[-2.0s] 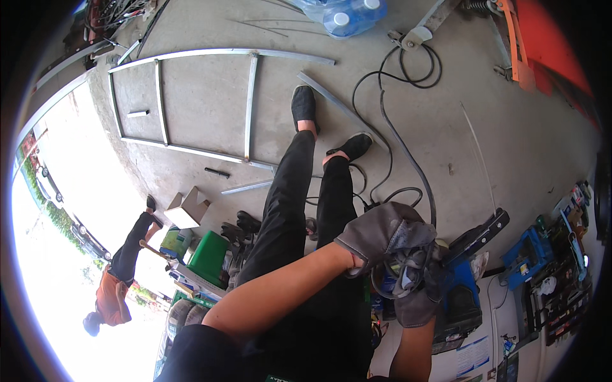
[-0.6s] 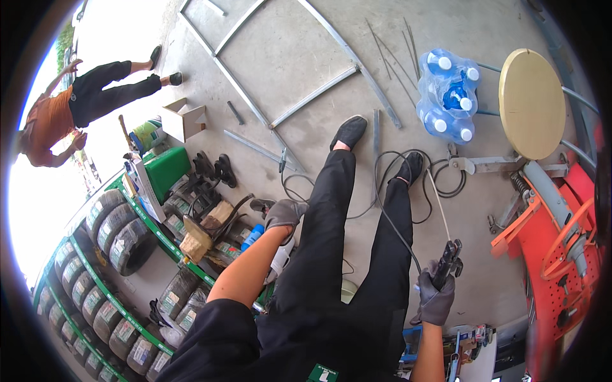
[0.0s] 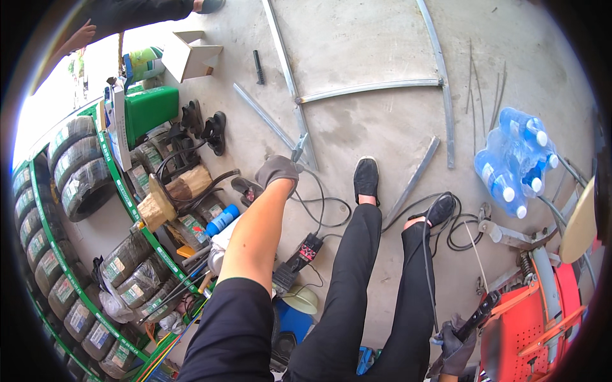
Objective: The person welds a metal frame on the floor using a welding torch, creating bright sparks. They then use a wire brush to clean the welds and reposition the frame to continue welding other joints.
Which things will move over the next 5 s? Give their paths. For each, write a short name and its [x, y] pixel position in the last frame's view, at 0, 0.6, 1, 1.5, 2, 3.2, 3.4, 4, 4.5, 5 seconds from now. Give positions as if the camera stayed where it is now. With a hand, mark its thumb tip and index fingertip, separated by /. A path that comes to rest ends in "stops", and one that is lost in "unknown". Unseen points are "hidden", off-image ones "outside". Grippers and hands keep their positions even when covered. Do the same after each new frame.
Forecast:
black welding electrode holder with rod: [478, 316] [473, 294] [467, 299] [507, 317] [530, 308] [526, 281] [523, 286] [527, 309] [530, 314] [521, 317]
metal welding ground clamp: [299, 148] [306, 154] [317, 237] [307, 289] [267, 305] [269, 298] [269, 304] [267, 306] [250, 289] [263, 290]
left hand: [302, 167]/[284, 169] [311, 167]/[306, 172] [308, 263]/[309, 251] [311, 318]/[313, 296] [280, 311]/[288, 315] [299, 318]/[292, 307] [294, 317]/[293, 313] [287, 315]/[288, 310] [259, 296]/[271, 298] [272, 300]/[282, 300]
right hand: [449, 324]/[456, 318] [437, 302]/[441, 300] [435, 312]/[439, 308] [479, 330]/[484, 327] [509, 311]/[506, 320] [506, 285]/[502, 292] [502, 290]/[497, 298] [505, 315]/[500, 318] [500, 322]/[498, 326] [494, 323]/[491, 326]

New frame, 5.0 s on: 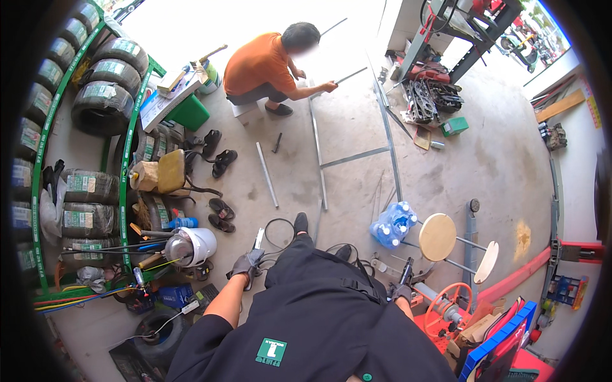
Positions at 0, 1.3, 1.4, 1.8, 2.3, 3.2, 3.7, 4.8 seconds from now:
black welding electrode holder with rod: [405, 273] [399, 275] [402, 277] [403, 272] [427, 241] [428, 204] [426, 220] [391, 187]
metal welding ground clamp: [259, 241] [248, 250] [251, 251] [247, 222] [249, 227] [262, 221] [200, 236] [159, 231]
left hand: [260, 251]/[261, 257] [250, 274]/[245, 265] [256, 272]/[250, 268] [251, 232]/[249, 239] [253, 234]/[253, 243] [268, 229]/[263, 238] [208, 244]/[205, 245] [171, 239]/[162, 242]
right hand: [390, 279]/[389, 285] [384, 281]/[385, 284] [388, 282]/[389, 286] [388, 280]/[385, 282] [411, 250]/[413, 254] [419, 218]/[421, 221] [414, 235]/[414, 239] [385, 205]/[386, 207]

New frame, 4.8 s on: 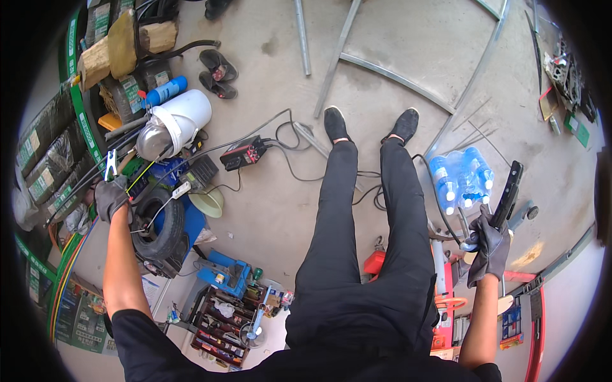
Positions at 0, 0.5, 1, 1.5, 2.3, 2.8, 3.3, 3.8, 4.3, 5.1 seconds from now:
black welding electrode holder with rod: [507, 196] [456, 223] [431, 106] [422, 80] [401, 80] [427, 83] [429, 125] [416, 131] [420, 122] [415, 117]
metal welding ground clamp: [111, 167] [281, 106] [318, 101] stops
left hand: [129, 167]/[120, 173] [280, 117]/[269, 115] [313, 110]/[307, 110] [312, 100]/[307, 101] [337, 70]/[334, 70] [317, 136]/[315, 135] [329, 108]/[322, 102] [325, 107]/[318, 101] [320, 109]/[313, 106] [326, 106]/[320, 104]
right hand: [481, 214]/[479, 212] [434, 241]/[437, 238] [417, 130]/[417, 127] [415, 108]/[414, 106] [382, 93]/[387, 97] [422, 101]/[412, 97] [406, 140]/[400, 138] [392, 144]/[391, 142] [405, 141]/[398, 140] [397, 138]/[394, 134]

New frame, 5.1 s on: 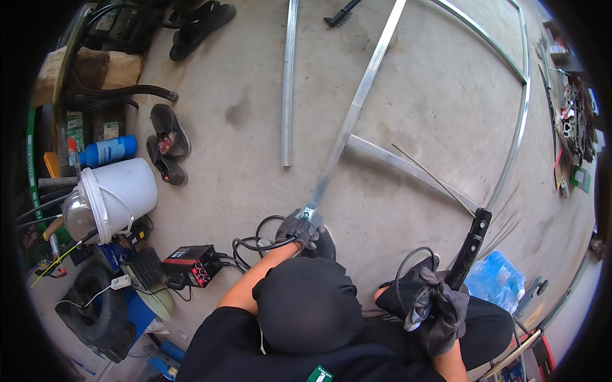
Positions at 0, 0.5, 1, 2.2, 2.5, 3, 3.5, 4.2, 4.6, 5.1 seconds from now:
black welding electrode holder with rod: [469, 248] [472, 242] [470, 230] [578, 254] [565, 192] [559, 185] [552, 140] [559, 163] [548, 162] [562, 153]
ladder-shaped metal frame: [454, 86] [454, 86] [439, 75] [458, 66] [461, 69] [448, 68] [454, 69] [451, 73] [445, 66] [433, 81]
left hand: [311, 215]/[302, 210] [292, 250]/[284, 243] [331, 185]/[331, 182] [339, 182]/[333, 181] [337, 184]/[330, 183] [335, 193]/[331, 190] [332, 188]/[331, 188] [328, 161]/[320, 156] [325, 157]/[317, 149] [277, 260]/[275, 259]
right hand: [441, 287]/[430, 276] [452, 277]/[436, 268] [450, 268]/[433, 262] [538, 274]/[534, 266] [529, 232]/[522, 224] [528, 246]/[523, 228] [544, 204]/[526, 206] [551, 225]/[536, 215] [532, 231]/[516, 223] [547, 217]/[527, 212]

